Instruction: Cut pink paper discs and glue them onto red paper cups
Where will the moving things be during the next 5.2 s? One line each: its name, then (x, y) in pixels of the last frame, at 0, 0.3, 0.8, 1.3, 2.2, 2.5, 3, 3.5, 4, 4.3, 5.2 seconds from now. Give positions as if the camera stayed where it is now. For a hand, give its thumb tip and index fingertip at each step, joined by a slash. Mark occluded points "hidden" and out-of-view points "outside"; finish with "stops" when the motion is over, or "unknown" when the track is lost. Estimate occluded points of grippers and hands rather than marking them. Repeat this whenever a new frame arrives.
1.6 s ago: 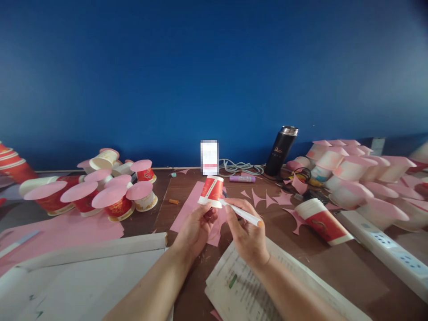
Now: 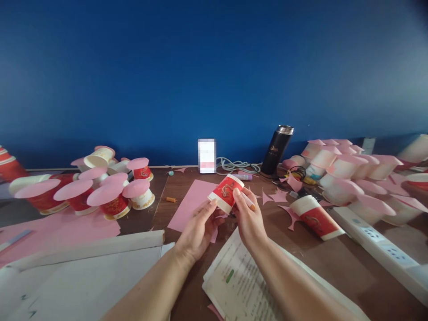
red and white paper cup: (226, 193) (221, 190) (229, 193) (216, 186) (214, 187) (215, 188) (221, 190) (215, 191) stops
white marker with orange end: (246, 199) (244, 198) (250, 197) (247, 197) (257, 201) (247, 206) (243, 201) (246, 200) (244, 203) (243, 201) (240, 207)
left hand: (217, 201)/(223, 200) (221, 204)/(222, 197) (230, 214)/(230, 209) (213, 200)/(217, 199) (206, 199)/(209, 197) (205, 198)/(208, 198) (212, 200)/(220, 199) (213, 201)/(213, 200) (211, 201)/(212, 201) stops
right hand: (238, 191)/(237, 186) (237, 192)/(237, 185) (240, 190)/(236, 184) (239, 191)/(240, 183) (245, 196)/(245, 183) (236, 201)/(234, 189) (229, 195)/(237, 186) (233, 195)/(240, 185) (234, 197)/(234, 186) (234, 197)/(232, 185) (229, 205)/(225, 197)

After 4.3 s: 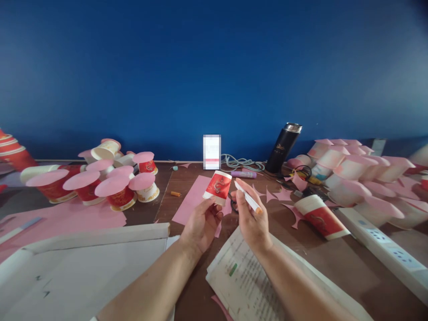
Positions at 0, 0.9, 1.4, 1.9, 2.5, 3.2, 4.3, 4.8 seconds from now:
white marker with orange end: (248, 197) (246, 203) stops
right hand: (240, 193)/(238, 181) (234, 201)/(231, 192) (233, 200)/(229, 195) stops

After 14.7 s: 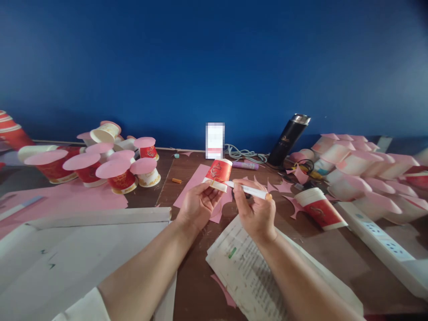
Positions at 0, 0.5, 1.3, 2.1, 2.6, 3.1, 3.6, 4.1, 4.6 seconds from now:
white marker with orange end: (249, 190) (250, 190) (251, 183) (265, 183) (252, 193) (251, 193) stops
left hand: (211, 182)/(213, 180) (210, 182)/(212, 178) (209, 180)/(210, 178) (218, 184)/(219, 182) stops
right hand: (237, 187)/(233, 184) (238, 186)/(233, 184) (244, 174)/(237, 174) (255, 178)/(257, 166) (238, 191)/(234, 183) (237, 191)/(233, 184) (235, 190)/(231, 184) stops

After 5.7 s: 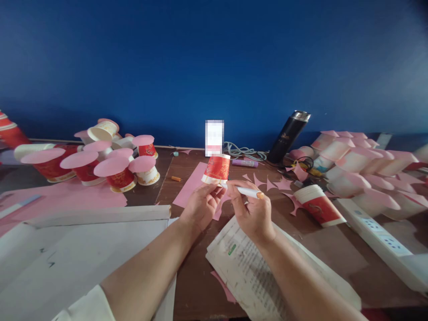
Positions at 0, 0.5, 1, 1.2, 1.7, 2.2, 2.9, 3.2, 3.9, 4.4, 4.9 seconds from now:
red and white paper cup: (217, 170) (217, 170) (220, 169) (224, 170) (227, 168) (218, 167) (219, 167) (220, 168) (223, 169) stops
white marker with orange end: (245, 191) (246, 190) (246, 182) (245, 184) (246, 184) (256, 180) (246, 190) (247, 188) (249, 187) stops
left hand: (220, 183)/(216, 182) (218, 182)/(216, 182) (222, 182)/(223, 176) (225, 185)/(228, 177) (220, 183)/(222, 180) (215, 181)/(214, 179) (219, 180)/(220, 179) (224, 181)/(225, 180) (227, 184)/(228, 182) stops
right hand: (233, 188)/(227, 185) (233, 189)/(228, 186) (238, 175)/(240, 171) (235, 176)/(234, 173) (237, 174)/(235, 172) (247, 180)/(249, 163) (233, 188)/(229, 179) (235, 187)/(230, 181) (236, 185)/(231, 183) (236, 185)/(230, 183) (238, 184)/(233, 181)

